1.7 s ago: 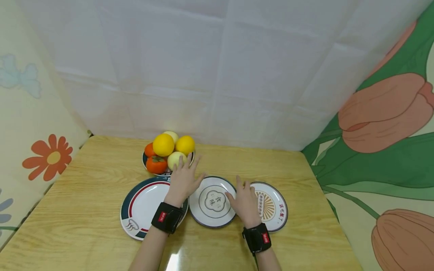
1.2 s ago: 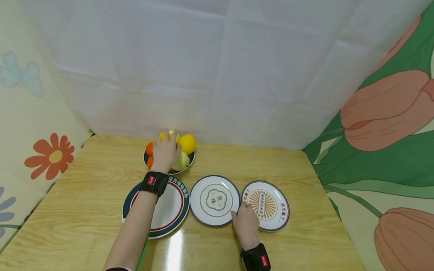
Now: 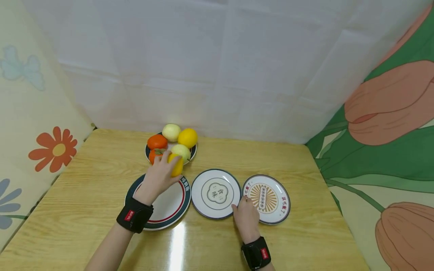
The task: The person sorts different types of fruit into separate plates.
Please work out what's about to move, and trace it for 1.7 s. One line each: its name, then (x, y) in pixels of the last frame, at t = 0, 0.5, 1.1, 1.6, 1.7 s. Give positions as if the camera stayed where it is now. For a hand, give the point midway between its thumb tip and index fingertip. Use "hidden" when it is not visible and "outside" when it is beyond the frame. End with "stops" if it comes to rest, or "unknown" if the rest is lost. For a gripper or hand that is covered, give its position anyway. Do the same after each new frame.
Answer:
yellow lemon: (174, 165) (170, 179) (171, 178) (168, 182) (168, 182)
left hand: (174, 167) (171, 181) (171, 176) (185, 141) (186, 138)

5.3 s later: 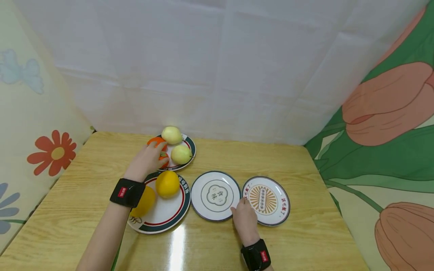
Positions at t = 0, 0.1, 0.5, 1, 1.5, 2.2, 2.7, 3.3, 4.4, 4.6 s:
orange-red persimmon: (160, 160) (160, 160) (161, 160) (162, 158) (169, 153) (216, 181) (215, 184) (212, 181) stops
left hand: (159, 154) (161, 152) (159, 157) (160, 161) (168, 154) (215, 183) (215, 183) (209, 169) (152, 145) (152, 146)

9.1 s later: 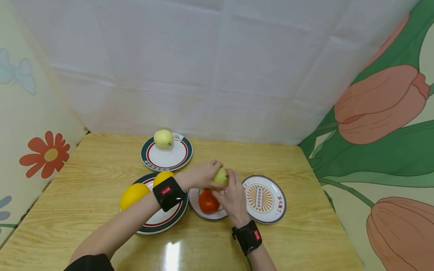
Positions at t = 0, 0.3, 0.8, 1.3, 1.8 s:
pale green pear: (220, 177) (242, 172) (271, 183) (273, 186) (276, 188)
left hand: (218, 179) (210, 159) (168, 135) (164, 139) (157, 143)
right hand: (213, 180) (235, 175) (264, 183) (267, 187) (269, 186)

